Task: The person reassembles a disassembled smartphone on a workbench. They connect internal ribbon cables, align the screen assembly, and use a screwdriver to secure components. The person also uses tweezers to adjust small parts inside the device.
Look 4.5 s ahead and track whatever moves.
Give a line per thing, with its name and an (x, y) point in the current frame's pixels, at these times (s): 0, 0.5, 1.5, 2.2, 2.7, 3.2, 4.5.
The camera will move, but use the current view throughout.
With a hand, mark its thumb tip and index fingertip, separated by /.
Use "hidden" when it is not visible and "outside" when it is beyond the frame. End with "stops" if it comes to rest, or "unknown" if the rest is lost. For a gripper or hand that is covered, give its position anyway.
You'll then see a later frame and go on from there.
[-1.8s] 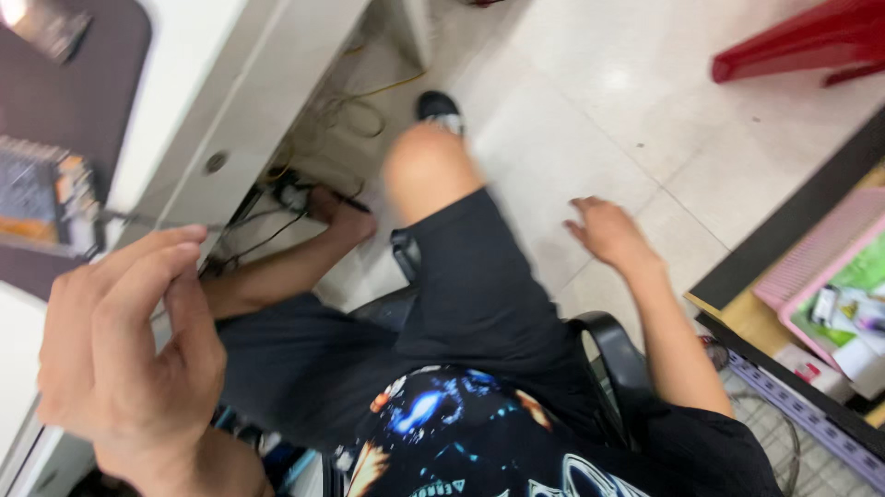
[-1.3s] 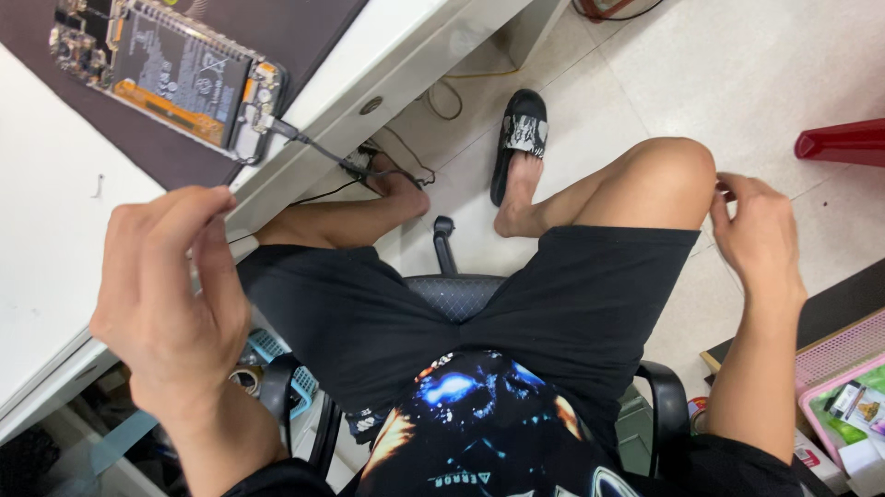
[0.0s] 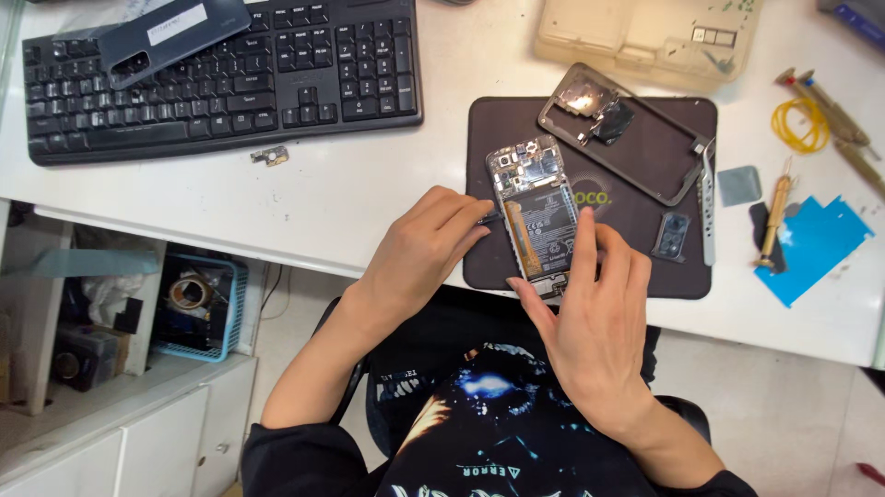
opened smartphone with exposed battery: (536, 214) (548, 226) (574, 226) stops
small black loudspeaker module: (489, 217) (528, 226) (611, 247) (632, 217) (636, 209) stops
left hand: (483, 236)/(486, 202) (485, 235)/(504, 208) (530, 267)/(542, 222) (548, 280)/(546, 257) (558, 271)/(560, 259) (564, 255)/(579, 254) (544, 245)/(561, 220)
right hand: (516, 284)/(586, 210) (538, 292)/(607, 224) (646, 260)/(667, 238) (663, 235)/(681, 224) (831, 321)/(846, 308) (674, 447)/(672, 441) (499, 357)/(494, 345)

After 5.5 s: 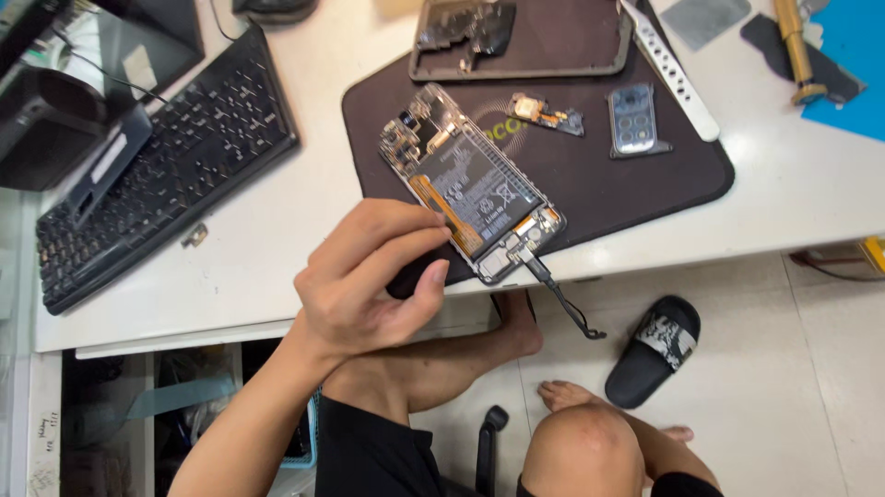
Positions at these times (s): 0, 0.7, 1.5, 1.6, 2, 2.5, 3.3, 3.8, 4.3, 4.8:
opened smartphone with exposed battery: (470, 182) (470, 182) (470, 182) (470, 182) (470, 182) (450, 192) (459, 198) (453, 188) (465, 224) (484, 232)
tiny metal phone component: hidden (541, 336) hidden hidden hidden (860, 350) (549, 236) (563, 236) (560, 207) (569, 186)
left hand: (438, 248)/(436, 225) (399, 227)/(401, 209) (420, 247)/(419, 227) (411, 245)/(412, 224) (427, 260)/(417, 236) (475, 310)/(454, 254) (478, 303)/(458, 251) (450, 244)/(482, 194) (508, 294)/(498, 173) (465, 284)/(474, 193)
right hand: (529, 320)/(528, 316) (550, 333)/(545, 323) (554, 315)/(552, 312) (563, 321)/(560, 318) (601, 319)/(601, 315) outside (569, 244)/(565, 224) (581, 241)/(582, 221) (578, 221)/(578, 200) (585, 202)/(587, 183)

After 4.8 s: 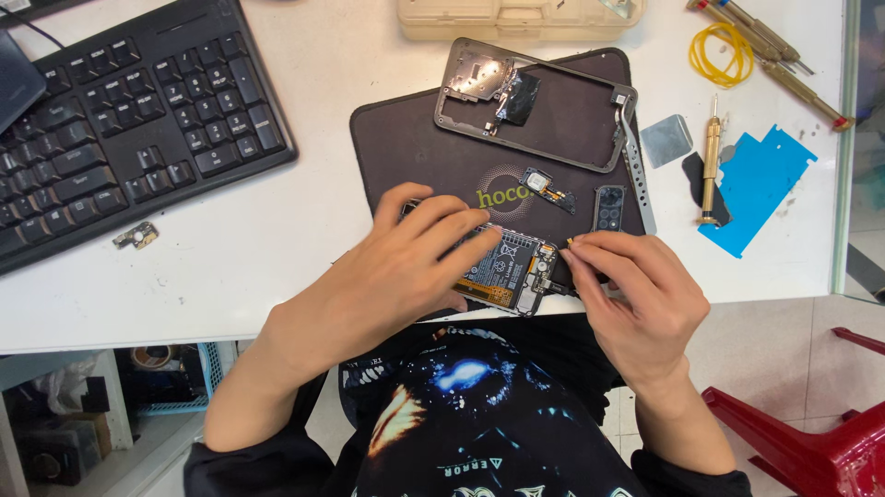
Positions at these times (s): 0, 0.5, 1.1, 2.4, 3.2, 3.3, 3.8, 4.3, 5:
opened smartphone with exposed battery: (481, 260) (555, 224) (516, 217) (481, 205) (497, 208) (499, 207) (502, 203) (508, 197) (499, 210)
left hand: (466, 307)/(495, 232) (503, 244)/(471, 228) (426, 255)/(433, 212) (437, 232)/(417, 206) (439, 235)/(421, 203) (433, 239)/(418, 203) (411, 217)/(415, 202) (343, 256)/(287, 178) (482, 337)/(407, 186)
right hand: (571, 253)/(582, 242) (569, 248)/(566, 237) (554, 252)/(556, 233) (452, 231)/(444, 222) (470, 238)/(463, 227) (471, 235)/(465, 224) (491, 242)/(485, 215) (516, 238)/(522, 214) (511, 274)/(528, 248)

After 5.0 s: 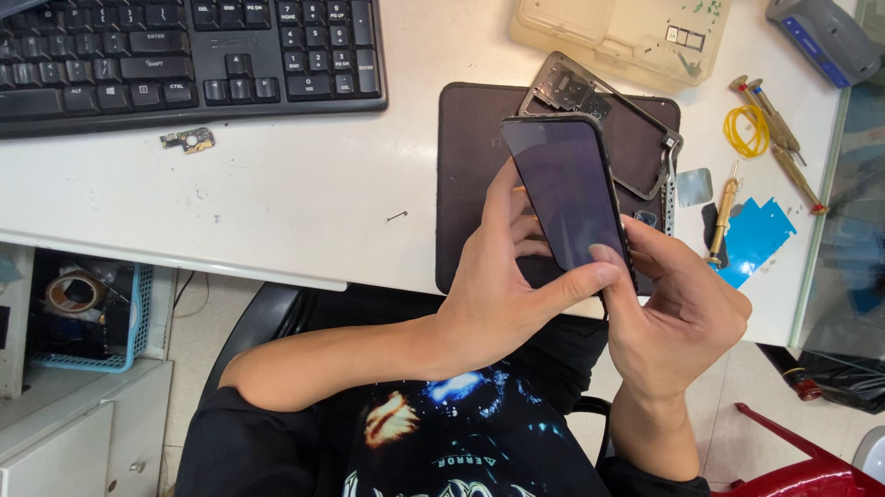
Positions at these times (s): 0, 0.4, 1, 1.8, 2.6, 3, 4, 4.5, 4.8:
opened smartphone with exposed battery: (567, 200) (551, 211) (557, 232) (563, 230) (567, 230) (561, 220) (570, 229) (564, 220) (511, 183)
black charging cable: hidden hidden hidden hidden hidden hidden (576, 347) (564, 335) (652, 358)
left hand: (607, 277)/(537, 147) (605, 279)/(535, 151) (606, 300)/(547, 167) (608, 299)/(555, 178) (612, 307)/(552, 167) (605, 294)/(546, 154) (614, 295)/(561, 167) (614, 263)/(556, 157) (576, 237)/(495, 112)
right hand: (599, 245)/(628, 222) (578, 309)/(604, 243) (601, 262)/(604, 237) (602, 262)/(607, 246) (608, 264)/(613, 248) (611, 312)/(603, 292) (566, 327)/(559, 320) (561, 338)/(559, 326) (653, 363)/(649, 350)

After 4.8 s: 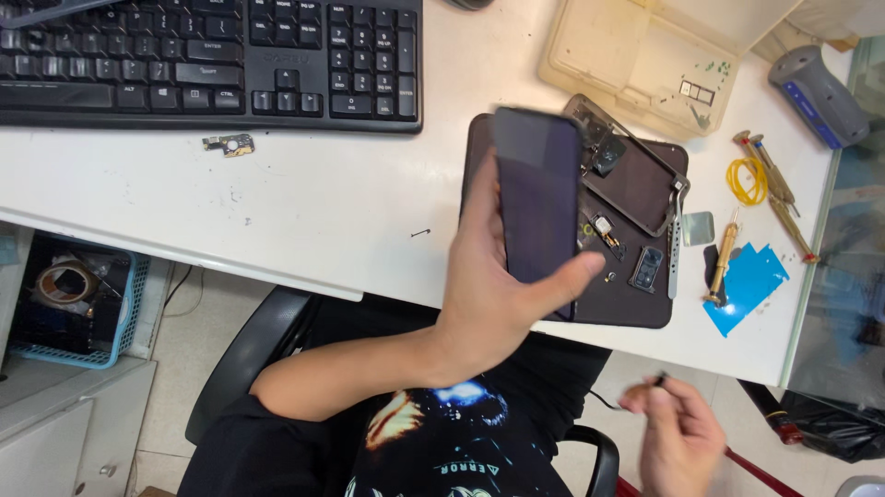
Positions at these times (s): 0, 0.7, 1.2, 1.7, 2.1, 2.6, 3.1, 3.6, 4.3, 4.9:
opened smartphone with exposed battery: (538, 207) (572, 282) (566, 278) (566, 252) (561, 250) (560, 254) (557, 253) (557, 252) (561, 257) (536, 237)
black charging cable: (655, 385) (624, 410) hidden hidden hidden hidden hidden hidden hidden hidden
left hand: (597, 260)/(526, 142) (543, 249)/(620, 266) (533, 232)/(609, 275) (528, 211)/(599, 247) (529, 209)/(596, 248) (526, 214)/(589, 254) (529, 214)/(585, 256) (526, 213)/(586, 253) (534, 217)/(588, 257) (502, 197)/(575, 206)
right hand: (657, 390)/(652, 377) (620, 401)/(634, 414) (610, 263)/(626, 250) (612, 233)/(619, 222) (609, 235)/(617, 220) (606, 240)/(613, 224) (603, 239)/(610, 220) (598, 238)/(606, 222) (606, 243)/(605, 223) (638, 258)/(651, 241)

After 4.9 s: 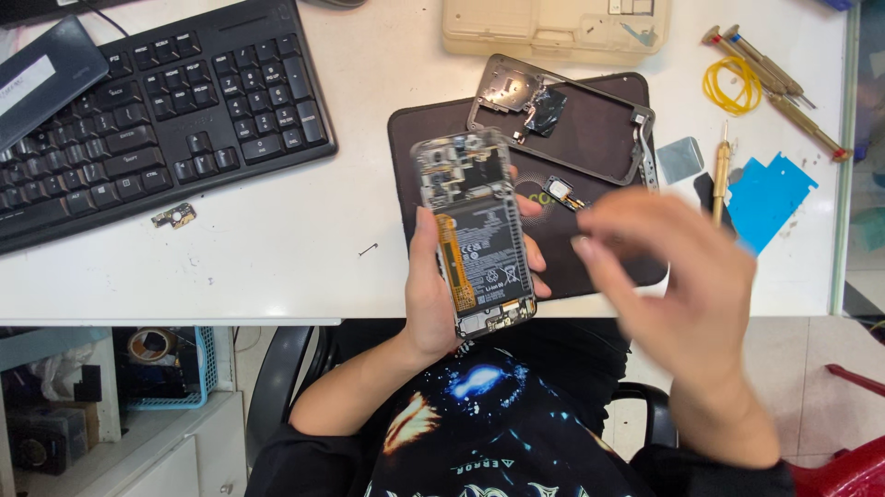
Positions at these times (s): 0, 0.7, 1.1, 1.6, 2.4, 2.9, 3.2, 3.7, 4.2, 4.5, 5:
opened smartphone with exposed battery: (474, 235) (459, 224) (458, 229) (453, 226) (442, 233) (444, 237) (445, 241) (447, 243) (450, 241) (472, 261) (494, 270)
left hand: (421, 206)/(514, 188) (405, 228)/(476, 166) (411, 232)/(498, 192) (395, 221)/(490, 188) (372, 239)/(455, 167) (373, 247)/(458, 162) (373, 252)/(462, 170) (376, 258)/(463, 176) (380, 249)/(473, 171) (414, 262)/(518, 233) (443, 274)/(522, 261)
right hand: (584, 235)/(590, 214) (529, 287)/(533, 267) (526, 291)/(531, 273) (536, 282)/(538, 267) (535, 283)/(527, 264) (531, 284)/(529, 268) (534, 286)/(533, 272) (537, 291)/(539, 280) (536, 297)/(538, 281) (570, 261)/(566, 240) (529, 252)/(517, 230)

